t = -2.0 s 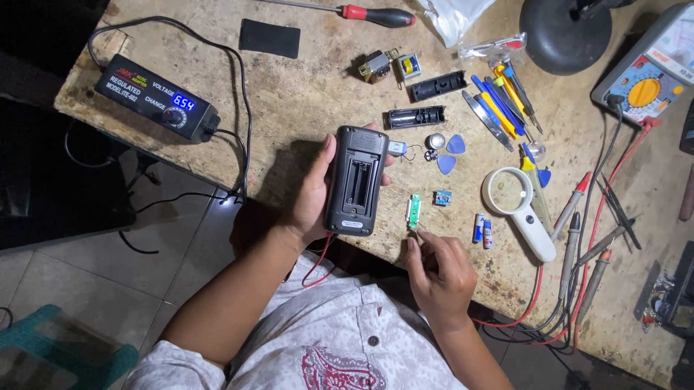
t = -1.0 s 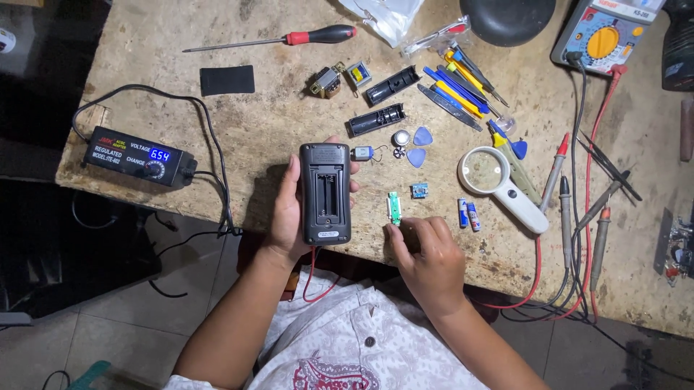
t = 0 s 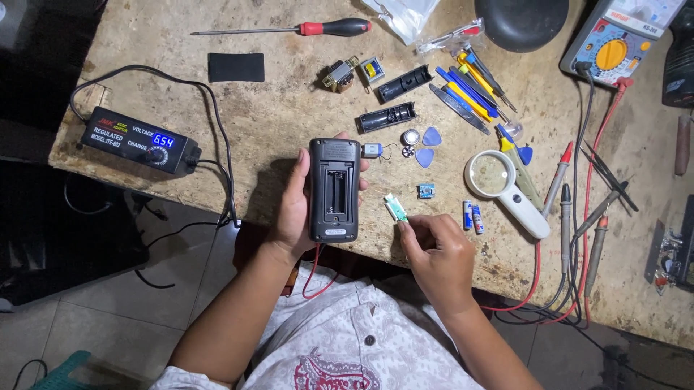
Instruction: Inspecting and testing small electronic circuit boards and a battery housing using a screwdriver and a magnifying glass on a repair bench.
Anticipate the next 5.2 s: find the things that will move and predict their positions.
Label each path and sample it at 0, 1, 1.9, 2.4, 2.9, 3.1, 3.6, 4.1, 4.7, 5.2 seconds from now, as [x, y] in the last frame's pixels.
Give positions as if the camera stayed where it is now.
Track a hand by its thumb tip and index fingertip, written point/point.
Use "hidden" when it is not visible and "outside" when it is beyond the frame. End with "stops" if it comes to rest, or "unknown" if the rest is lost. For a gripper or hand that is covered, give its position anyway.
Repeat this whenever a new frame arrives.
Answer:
black multimeter with open battery compartment: [334, 190] [335, 189] [352, 193] [355, 202] [350, 205] [345, 204] [354, 210] [370, 216] [382, 151] [437, 112]
white magnifying glass: [506, 192] [506, 192] [506, 192] [506, 192] [506, 192] [506, 192] [506, 192] [506, 192] [502, 190] [550, 158]
left hand: [302, 151]/[347, 136] [304, 151]/[344, 134] [309, 156]/[359, 157] [315, 159]/[373, 180] [316, 164]/[354, 145] [317, 156]/[350, 159] [339, 185]/[344, 152] [373, 206]/[355, 152] [368, 107]/[399, 102] [437, 48]/[463, 60]
right hand: [402, 224]/[410, 220] [401, 226]/[415, 212] [406, 227]/[413, 214] [407, 228]/[414, 217] [407, 230]/[414, 217] [409, 227]/[417, 215] [360, 269]/[365, 215] [374, 267]/[368, 226] [508, 216]/[531, 199] [559, 182]/[572, 159]

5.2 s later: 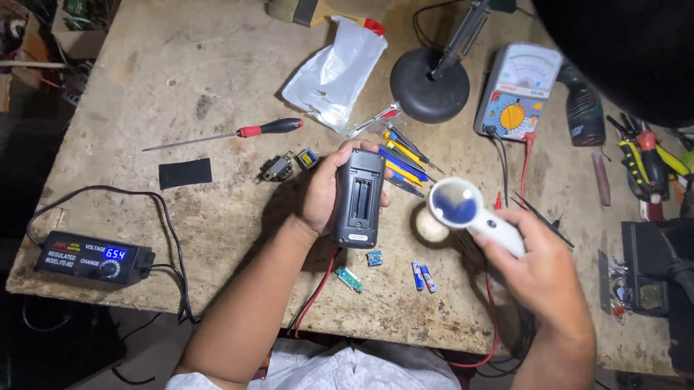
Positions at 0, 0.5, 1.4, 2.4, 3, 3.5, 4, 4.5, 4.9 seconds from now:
black multimeter with open battery compartment: [359, 199] [365, 197] [362, 210] [369, 217] [369, 216] [370, 218] stops
white magnifying glass: [477, 217] [404, 216] [405, 224] [416, 251] stops
left hand: [347, 149]/[373, 154] [360, 155]/[385, 163] [354, 155]/[394, 164] [354, 158]/[391, 174] [348, 157]/[388, 174] [349, 159]/[389, 176] [352, 163]/[394, 181] stops
right hand: [483, 243]/[491, 219] [408, 234]/[420, 203] [407, 242]/[420, 212] [420, 266]/[436, 234] [422, 266]/[441, 235] stops

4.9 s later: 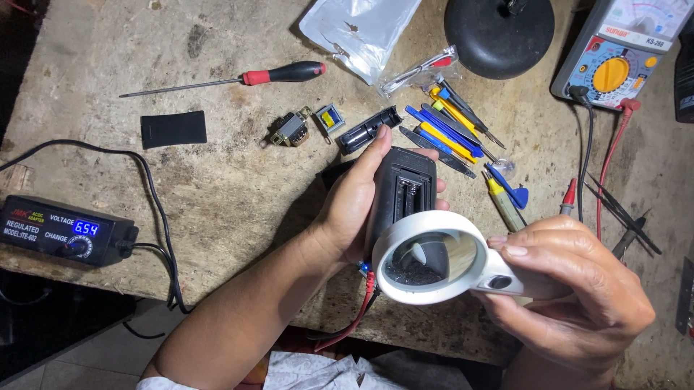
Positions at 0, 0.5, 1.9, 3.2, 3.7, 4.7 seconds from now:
black multimeter with open battery compartment: [402, 208] [404, 205] [402, 204] [275, 257] [279, 243] [260, 227]
white magnifying glass: [476, 266] [480, 261] [476, 264] [478, 212] [476, 202] [476, 210]
left hand: [382, 128]/[435, 156] [379, 124]/[430, 151] [377, 125]/[432, 151] [252, 200]/[289, 198] [231, 219]/[265, 199] [223, 191]/[222, 166]
right hand: [475, 284]/[513, 247] [480, 283]/[518, 244] [474, 281]/[513, 244] [479, 235]/[502, 207] [477, 225]/[500, 200] [440, 332]/[462, 328]

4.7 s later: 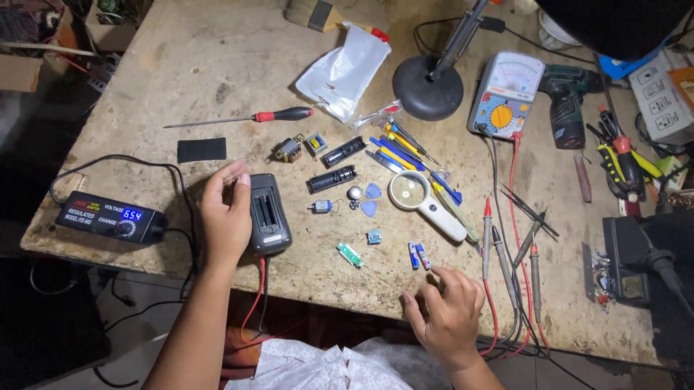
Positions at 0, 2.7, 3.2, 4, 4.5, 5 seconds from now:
right hand: [405, 296]/[421, 292] [430, 292]/[440, 294] [431, 288]/[441, 295] [428, 288]/[435, 296] stops

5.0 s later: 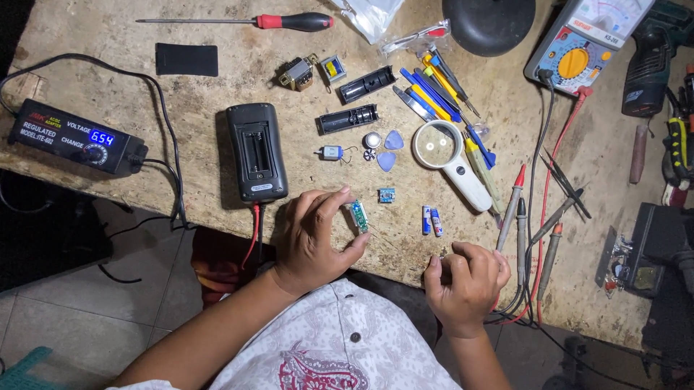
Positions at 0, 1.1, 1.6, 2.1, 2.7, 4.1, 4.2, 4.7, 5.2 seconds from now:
small green circuit board: [358, 216] [360, 217] [364, 220] [353, 219] [353, 216] [348, 188] [344, 186] hidden hidden
white magnifying glass: [452, 164] [452, 164] [452, 164] [452, 164] [452, 164] [456, 160] [455, 168] [378, 231] [385, 239]
left hand: [363, 230]/[346, 191] [353, 219]/[369, 213] [348, 219]/[362, 218] [336, 213]/[345, 225] [336, 213]/[342, 230] [325, 183]/[334, 202] [322, 182]/[329, 202] [319, 193]/[354, 190] [321, 188]/[346, 186]
right hand: [436, 257]/[445, 264] [351, 271]/[368, 223] [354, 273]/[367, 224] [354, 267]/[367, 221] [354, 267]/[366, 226] [454, 185]/[476, 172] [456, 189]/[477, 175] [397, 253]/[410, 232] [400, 263]/[417, 240]

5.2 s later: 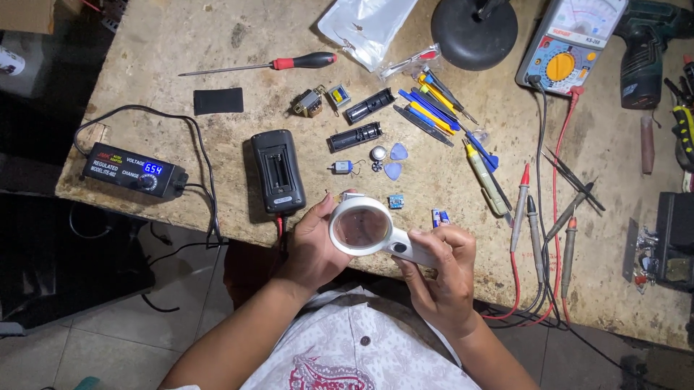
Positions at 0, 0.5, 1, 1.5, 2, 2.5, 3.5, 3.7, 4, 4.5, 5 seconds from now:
white magnifying glass: [388, 237] [389, 238] [388, 238] [387, 240] [384, 240] [382, 239] [381, 241] [381, 243] [384, 249] [392, 258] [395, 263]
left hand: [330, 198]/[353, 195] [330, 198]/[354, 196] [330, 198]/[354, 194] [330, 198]/[355, 192] [329, 199]/[357, 196] [330, 199]/[359, 193] [339, 221]/[354, 201] [341, 221]/[353, 199] [350, 233]/[350, 202] [356, 243]/[347, 201] [359, 247]/[347, 210]
right hand: [405, 258]/[416, 234] [404, 259]/[415, 234] [403, 258]/[414, 234] [402, 260]/[414, 234] [399, 260]/[412, 235] [398, 260]/[410, 234] [396, 262]/[408, 236] [398, 263]/[410, 237] [402, 269]/[413, 244] [405, 278]/[420, 252] [411, 283]/[425, 258]

